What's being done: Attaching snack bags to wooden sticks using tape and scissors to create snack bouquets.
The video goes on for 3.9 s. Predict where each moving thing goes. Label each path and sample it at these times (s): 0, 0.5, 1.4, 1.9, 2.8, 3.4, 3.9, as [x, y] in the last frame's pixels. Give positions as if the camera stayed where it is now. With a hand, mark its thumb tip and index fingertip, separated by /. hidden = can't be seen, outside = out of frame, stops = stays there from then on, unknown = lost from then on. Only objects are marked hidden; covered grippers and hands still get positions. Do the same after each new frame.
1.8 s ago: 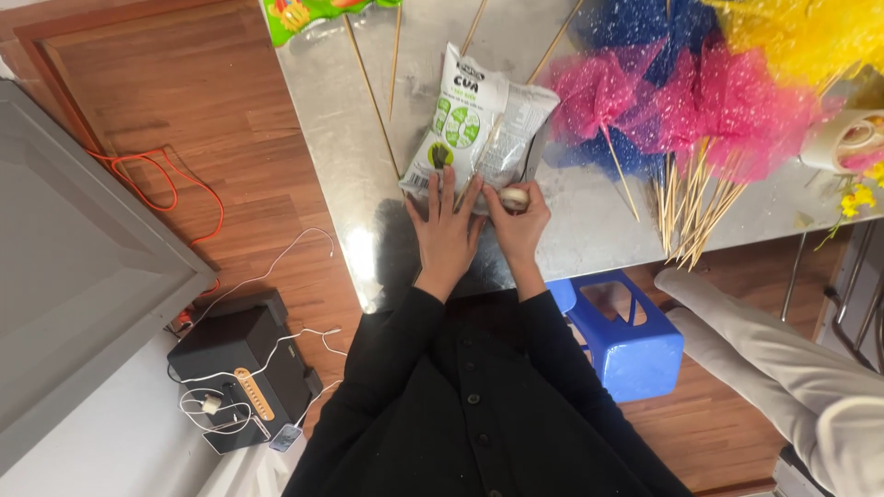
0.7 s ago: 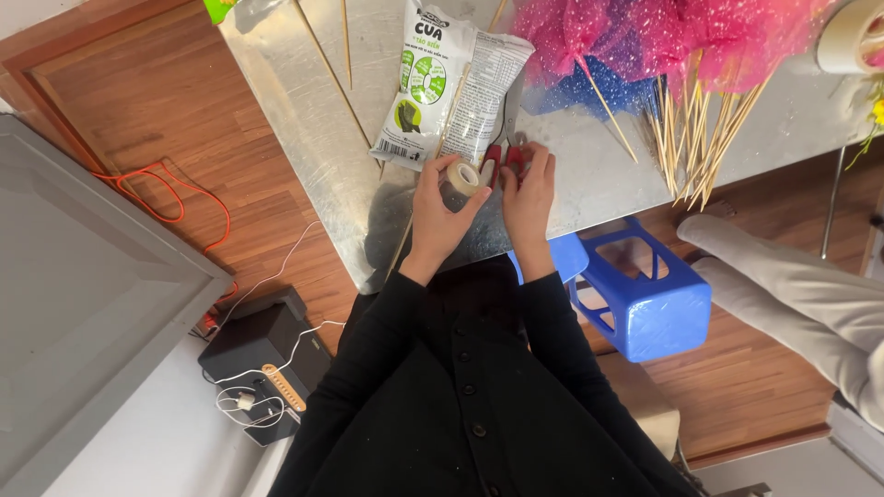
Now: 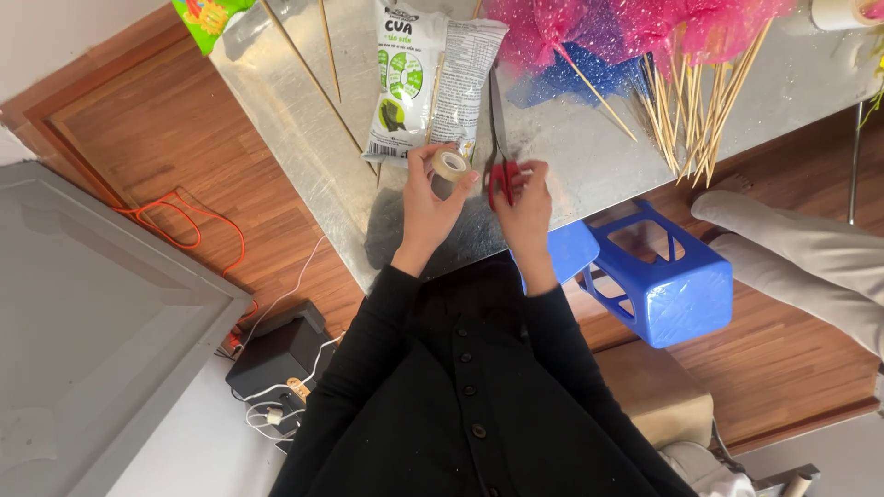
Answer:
small clear tape roll: [450, 166] [442, 153] [442, 151] [435, 151] [392, 128] [390, 135] [390, 138]
red-handled scissors: [499, 149] [496, 230] [462, 217] [469, 206] [525, 156] stops
left hand: [480, 175]/[443, 148] [456, 158]/[441, 137] [446, 153]/[443, 140] [429, 146]/[446, 139] [370, 130]/[408, 114] [369, 132]/[405, 111] [367, 139]/[392, 112]
right hand: [498, 190]/[520, 166] [505, 269]/[490, 237] [493, 244]/[460, 217] [484, 231]/[469, 207] [434, 124]/[456, 126] [401, 145]/[461, 115] [455, 137]/[452, 134]

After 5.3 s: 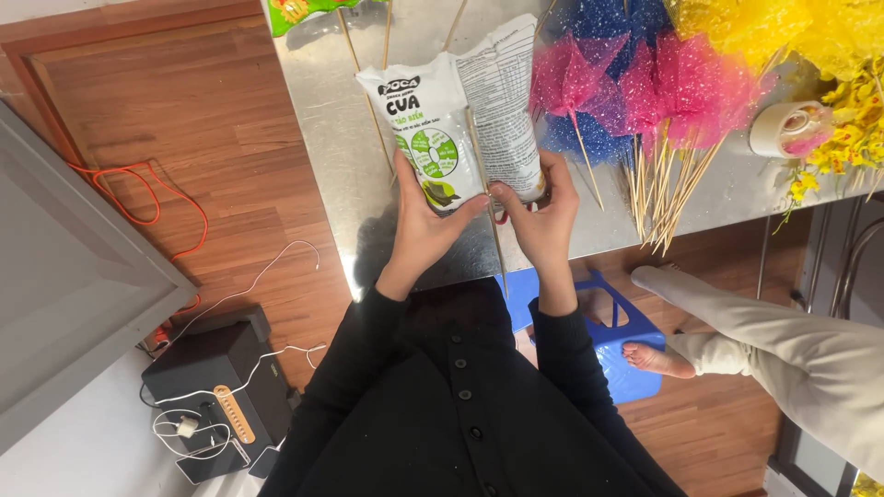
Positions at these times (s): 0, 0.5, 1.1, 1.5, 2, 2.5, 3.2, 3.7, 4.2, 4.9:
Poca Cua snack bag: [459, 121] [466, 133] [450, 133] [445, 132] [464, 144] [471, 150] [496, 147] [495, 115] [442, 175] [437, 186]
wooden stick: [489, 204] [498, 224] [494, 203] [502, 211] [503, 240] [514, 243] [498, 228] [512, 162] [486, 230] [429, 235]
small clear tape roll: hidden hidden hidden hidden hidden hidden [438, 201] [428, 193] [441, 205] [479, 226]
left hand: [487, 204]/[411, 133] [475, 211]/[409, 128] [451, 214]/[396, 141] [454, 233]/[394, 148] [470, 237]/[403, 160] [479, 249]/[412, 177] [471, 229]/[428, 166] [441, 209]/[421, 167] [452, 221]/[423, 181] [482, 251]/[455, 219]
right hand: [493, 184]/[526, 155] [519, 187]/[520, 179] [506, 227]/[552, 194] [504, 256]/[504, 243] [522, 265]/[509, 257] [529, 262]/[513, 256] [502, 224]/[491, 213] [521, 184]/[508, 177] [480, 234]/[477, 232] [493, 227]/[486, 207]

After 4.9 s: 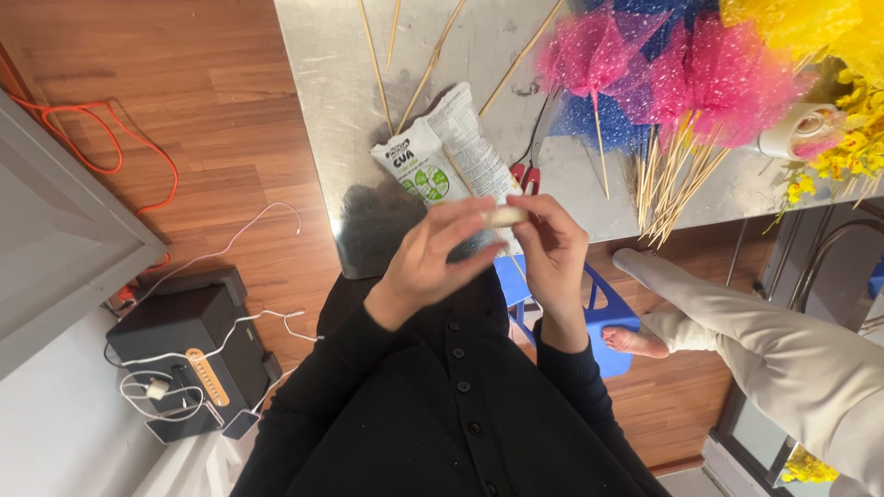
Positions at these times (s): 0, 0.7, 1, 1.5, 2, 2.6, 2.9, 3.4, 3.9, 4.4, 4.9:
small clear tape roll: [504, 217] [514, 279] [502, 272] [511, 260] [512, 263] [517, 255] [509, 238] [455, 228] [474, 181] [471, 168] [470, 161]
left hand: [504, 244]/[485, 211] [498, 285]/[499, 279] [494, 289]/[486, 286] [480, 272]/[471, 277] [492, 278]/[469, 249] [486, 257]/[479, 214] [485, 248]/[485, 237] [434, 213]/[430, 218] [427, 122]/[426, 127] [421, 118]/[424, 122] [428, 112]/[426, 116]
right hand: [515, 217]/[509, 195] [526, 274]/[512, 253] [503, 287]/[503, 280] [512, 264]/[493, 271] [501, 269]/[503, 260] [506, 267]/[513, 254] [494, 250]/[496, 242] [464, 245]/[454, 216] [453, 168]/[449, 178] [448, 151]/[451, 171] [446, 146]/[458, 171]

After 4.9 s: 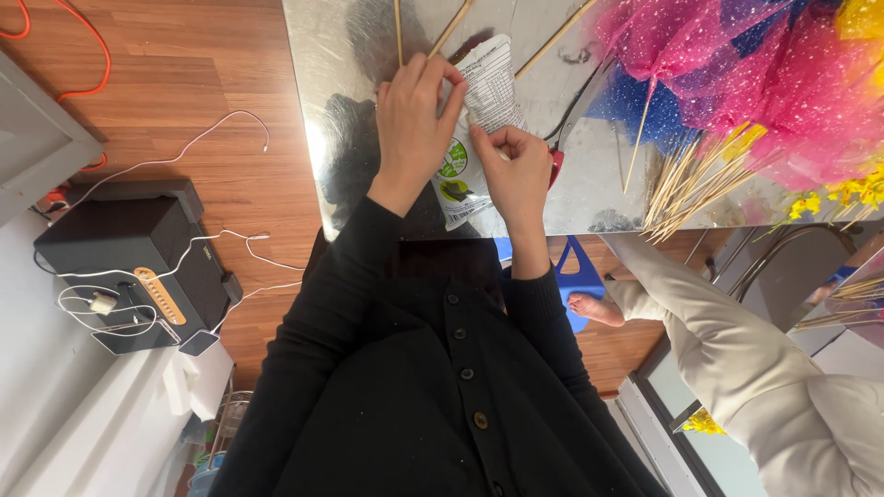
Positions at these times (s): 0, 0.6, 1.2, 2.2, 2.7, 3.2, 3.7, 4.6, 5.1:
Poca Cua snack bag: [472, 127] [472, 127] [472, 127] [472, 127] [472, 127] [472, 127] [472, 127] [497, 138] [499, 147]
wooden stick: [471, 124] [471, 124] [471, 124] [471, 124] [471, 124] [471, 124] [471, 124] [506, 229] [504, 227]
small clear tape roll: [500, 152] [497, 153] [494, 153] [475, 179] [482, 179] [498, 167] [511, 171] [525, 178] [518, 166]
red-handled scissors: [559, 138] [559, 138] [559, 138] [559, 138] [558, 141] [561, 141] [598, 191] [580, 165] [606, 179]
left hand: [460, 81]/[456, 87] [450, 92]/[455, 56] [470, 142]/[466, 97] [467, 165]/[479, 129] [498, 185]/[498, 145] [507, 178]/[520, 141] [525, 193]/[527, 153] [533, 201]/[536, 151] [534, 193]/[527, 142]
right hand: [475, 127]/[483, 162] [470, 119]/[479, 156] [475, 132]/[476, 145] [488, 151]/[495, 143] [550, 166]/[577, 154] [550, 169]/[567, 166] [612, 216]/[614, 201] [612, 174]/[585, 158] [635, 192]/[625, 192]

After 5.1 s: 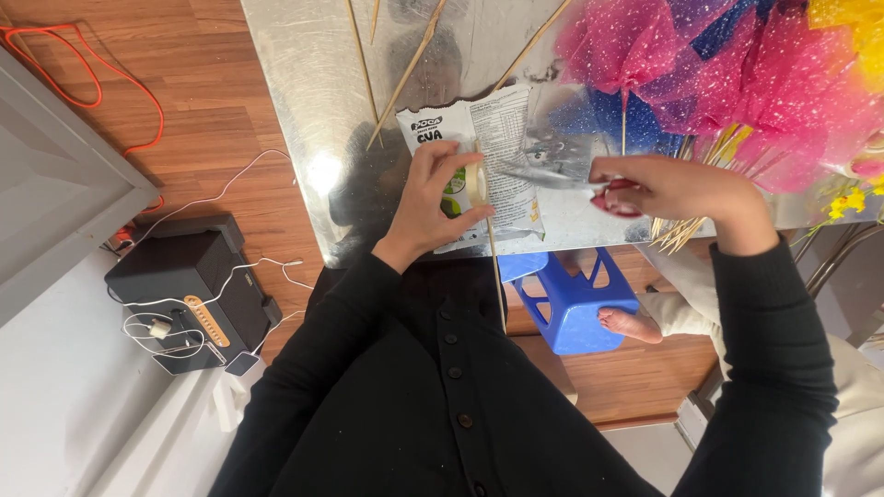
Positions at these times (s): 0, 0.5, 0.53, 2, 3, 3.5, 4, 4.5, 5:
Poca Cua snack bag: [472, 166] [481, 178] [480, 178] [490, 201] [494, 204] [494, 202] [493, 203] [499, 180] [485, 131]
wooden stick: [492, 243] [500, 255] [499, 254] [507, 276] [504, 278] [506, 280] [508, 265] [521, 271] [512, 230]
small clear tape roll: [475, 184] [494, 206] [493, 206] [495, 236] [494, 246] [491, 243] [484, 219] [483, 188] [494, 125]
red-handled scissors: [587, 189] [568, 207] [570, 208] [575, 217] [580, 218] [578, 213] [590, 233] [591, 220] [589, 179]
left hand: [493, 209]/[481, 160] [513, 234]/[501, 183] [512, 236]/[502, 185] [506, 265]/[512, 216] [505, 264]/[521, 228] [506, 263]/[523, 228] [486, 235]/[497, 201] [478, 206]/[498, 165] [495, 137]/[513, 98]
right hand: [609, 202]/[600, 202] [589, 217]/[556, 203] [590, 217]/[557, 203] [600, 226]/[572, 212] [601, 227]/[599, 228] [613, 211]/[600, 222] [603, 251]/[597, 243] [598, 250]/[614, 233] [611, 203]/[612, 153]

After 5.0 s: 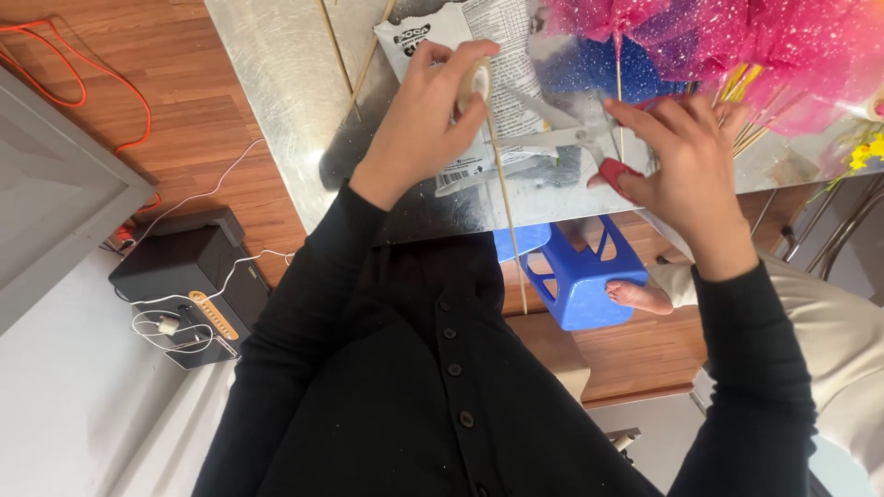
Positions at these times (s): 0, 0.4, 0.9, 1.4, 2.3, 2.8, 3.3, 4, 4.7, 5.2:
Poca Cua snack bag: [470, 94] [482, 80] [483, 60] [483, 60] [477, 64] [486, 72] [575, 114] [531, 150] outside outside
wooden stick: [504, 200] [501, 189] [505, 174] [505, 174] [507, 179] [512, 168] [504, 211] [486, 310] [426, 192] outside
small clear tape roll: [477, 83] [492, 70] [455, 124] hidden hidden [422, 162] hidden hidden [402, 162] [402, 162]
red-handled scissors: [586, 138] [544, 94] [560, 93] [568, 80] [569, 71] stops
left hand: [478, 96]/[496, 51] [499, 74]/[519, 28] [479, 100]/[480, 105] [483, 135]/[510, 81] [489, 138]/[501, 93] [448, 151]/[432, 132] [430, 192]/[456, 144] [469, 410]/[424, 307] [330, 160]/[271, 71] outside
right hand: [611, 164]/[610, 108] [572, 112]/[566, 69] [549, 118]/[590, 79] [568, 59]/[574, 33] [494, 23]/[542, 7] [513, 206]/[515, 200] [550, 237]/[534, 224] [496, 264]/[463, 253] [446, 212]/[427, 182] outside

